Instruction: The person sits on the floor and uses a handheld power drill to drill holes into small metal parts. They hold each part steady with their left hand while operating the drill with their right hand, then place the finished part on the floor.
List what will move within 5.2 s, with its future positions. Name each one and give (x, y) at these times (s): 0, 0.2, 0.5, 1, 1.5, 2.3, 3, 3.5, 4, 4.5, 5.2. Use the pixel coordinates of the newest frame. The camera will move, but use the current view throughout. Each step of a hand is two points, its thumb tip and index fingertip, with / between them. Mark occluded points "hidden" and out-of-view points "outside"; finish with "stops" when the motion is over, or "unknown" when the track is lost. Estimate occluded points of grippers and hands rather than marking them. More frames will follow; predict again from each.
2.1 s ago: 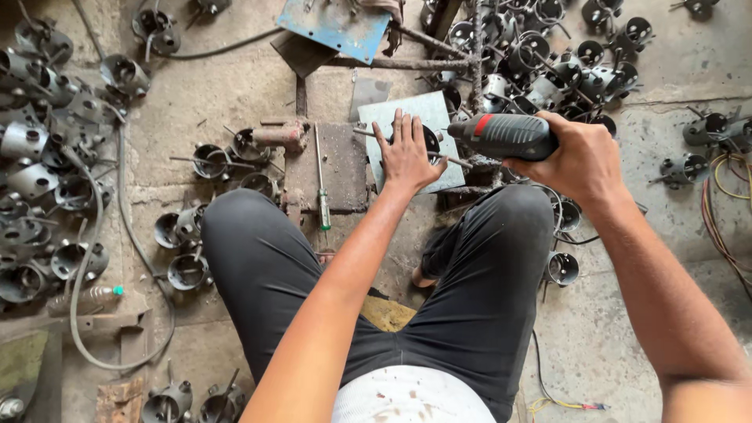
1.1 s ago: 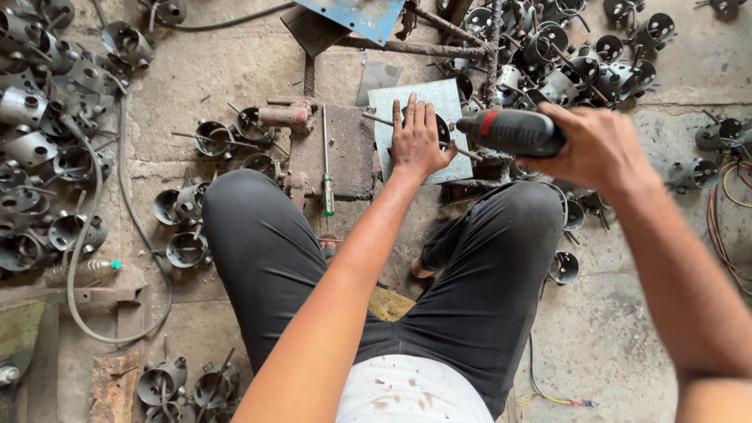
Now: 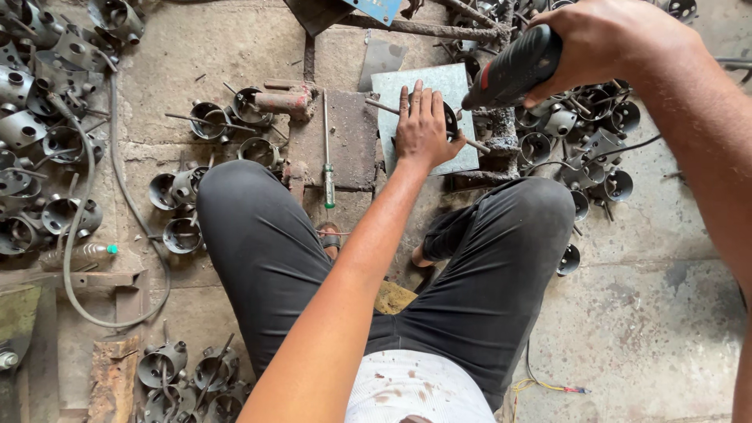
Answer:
grey power drill with red stripe: (512, 71) (507, 69) (509, 69) (505, 65) (505, 70) (501, 76) (498, 78) (496, 78) (497, 76) (495, 77) (504, 80)
right hand: (534, 104)/(543, 52) (531, 98)/(540, 50) (532, 96)/(532, 44) (528, 92)/(534, 37) (529, 97)/(530, 47) (534, 102)/(515, 52) (531, 100)/(509, 52) (526, 102)/(510, 54) (519, 101)/(516, 56) (524, 105)/(520, 56) (553, 72)/(516, 30)

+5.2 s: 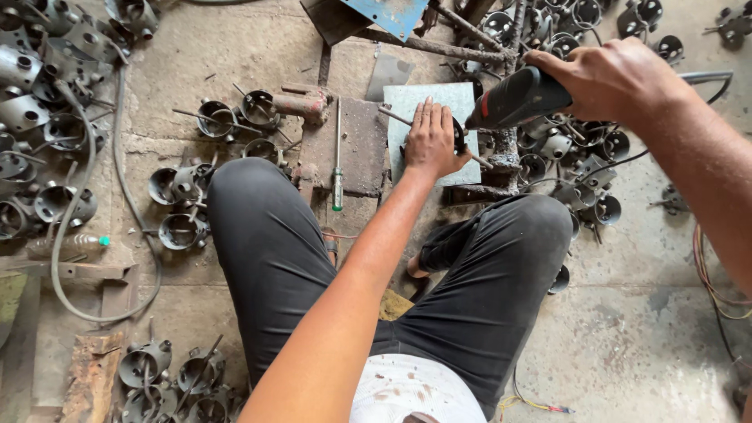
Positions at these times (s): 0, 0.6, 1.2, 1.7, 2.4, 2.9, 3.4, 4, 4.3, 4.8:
grey power drill with red stripe: (517, 99) (514, 100) (518, 102) (519, 104) (602, 103) (555, 177) (545, 184) (539, 194) (538, 196) (533, 165)
left hand: (471, 151)/(441, 106) (471, 152)/(444, 106) (473, 155)/(445, 108) (474, 157)/(446, 110) (457, 173)/(466, 132) (449, 151)/(447, 120) (445, 148)/(443, 119) stops
right hand: (564, 94)/(531, 53) (534, 126)/(530, 80) (532, 129)/(542, 86) (533, 133)/(543, 89) (605, 139)/(635, 96) (555, 209)/(585, 162) (545, 214)/(571, 171) (537, 222)/(567, 184) (534, 224)/(569, 189) (554, 196)/(564, 144)

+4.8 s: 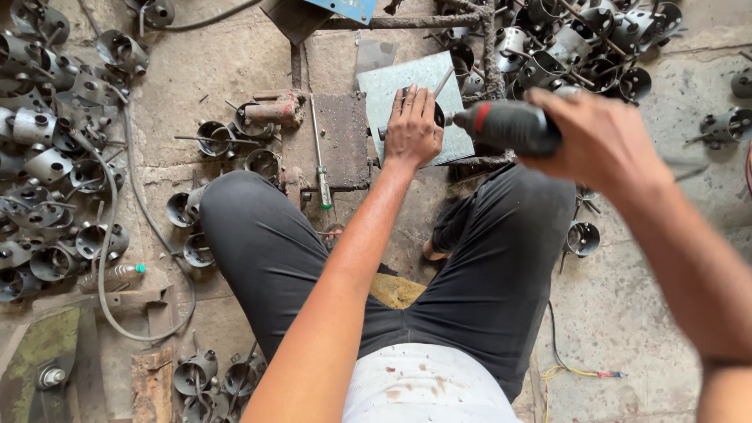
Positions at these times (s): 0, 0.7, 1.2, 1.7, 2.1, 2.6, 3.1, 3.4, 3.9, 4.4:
grey power drill with red stripe: (511, 127) (494, 78) (490, 81) (490, 83) (489, 88) stops
right hand: (538, 156)/(540, 99) (515, 110)/(519, 52) (510, 109)/(522, 56) (511, 109)/(519, 57) (515, 109)/(515, 60) (519, 105)/(499, 61) (520, 110)/(495, 62) (519, 110)/(499, 65) (518, 107)/(501, 60) (513, 114)/(496, 60)

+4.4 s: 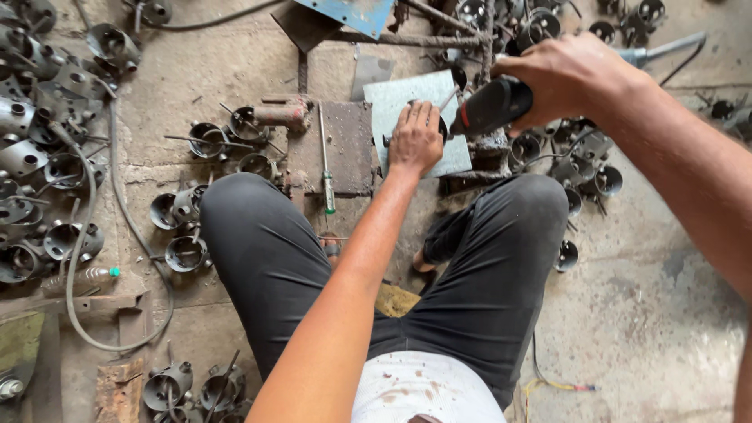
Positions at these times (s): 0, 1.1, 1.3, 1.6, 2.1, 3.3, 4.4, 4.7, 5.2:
grey power drill with red stripe: (491, 107) (489, 109) (492, 109) (492, 106) (495, 107) (571, 222) (589, 236) (601, 241) (585, 221)
left hand: (429, 130)/(431, 106) (426, 126)/(434, 107) (424, 126)/(434, 106) (423, 126)/(433, 106) (424, 128)/(433, 107) (404, 114)/(391, 110) (527, 95)/(517, 55) (205, 155)/(178, 141) (246, 244)/(222, 230)
right hand: (519, 131)/(504, 81) (509, 134)/(517, 95) (509, 133)/(518, 92) (511, 135)/(520, 94) (512, 134)/(523, 95) (543, 242)/(599, 239) (555, 253)/(613, 254) (557, 250)/(609, 245) (506, 223)/(546, 209)

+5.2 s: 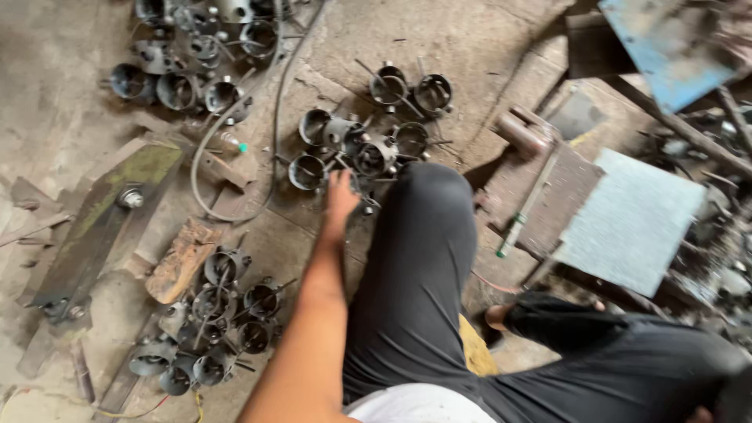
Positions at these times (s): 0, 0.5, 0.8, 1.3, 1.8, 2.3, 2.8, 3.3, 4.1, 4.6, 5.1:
grey power drill with red stripe: outside (751, 410) (750, 392) outside outside outside outside outside outside outside outside
metal cylinder part with rod: (356, 194) (379, 207) (335, 219) (487, 96) (622, 235) outside outside (692, 289) (618, 243) (617, 237) (623, 236)
left hand: (359, 193)/(350, 168) (384, 217)/(378, 200) (346, 226)/(333, 223) (481, 141)/(464, 116) (603, 253)/(619, 250) outside outside outside (651, 242)/(649, 228) (642, 226)/(651, 216) (639, 226)/(655, 214)
right hand: (650, 371)/(720, 397) (640, 338)/(705, 352) (676, 398)/outside outside outside outside outside outside outside outside outside

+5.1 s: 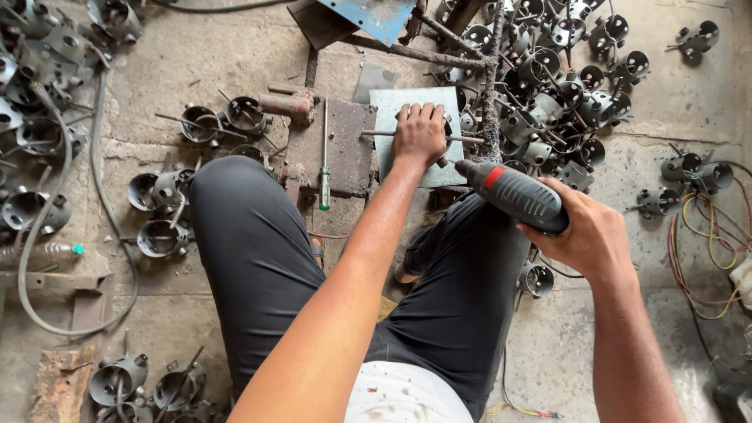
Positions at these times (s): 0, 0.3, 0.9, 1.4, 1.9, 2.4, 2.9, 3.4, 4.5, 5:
grey power drill with red stripe: (517, 195) (513, 192) (514, 189) (501, 148) (504, 144) (499, 144) (504, 147) (501, 146) (498, 155) (495, 153)
metal cylinder part with rod: (425, 134) (427, 135) (429, 134) (426, 141) (429, 143) stops
left hand: (430, 120)/(437, 105) (433, 122)/(438, 106) (438, 119)/(441, 105) (448, 131)/(443, 113) (447, 128)/(443, 112) (448, 128)/(444, 113) (446, 158)/(449, 112) (426, 179)/(452, 117) stops
right hand: (522, 225)/(541, 176) (521, 223)/(538, 175) (522, 220)/(537, 171) (515, 188)/(530, 131) (524, 175)/(527, 132) (519, 171)/(531, 132) (524, 173)/(533, 133) (526, 170)/(530, 130) (528, 174)/(522, 135) (528, 170)/(516, 130)

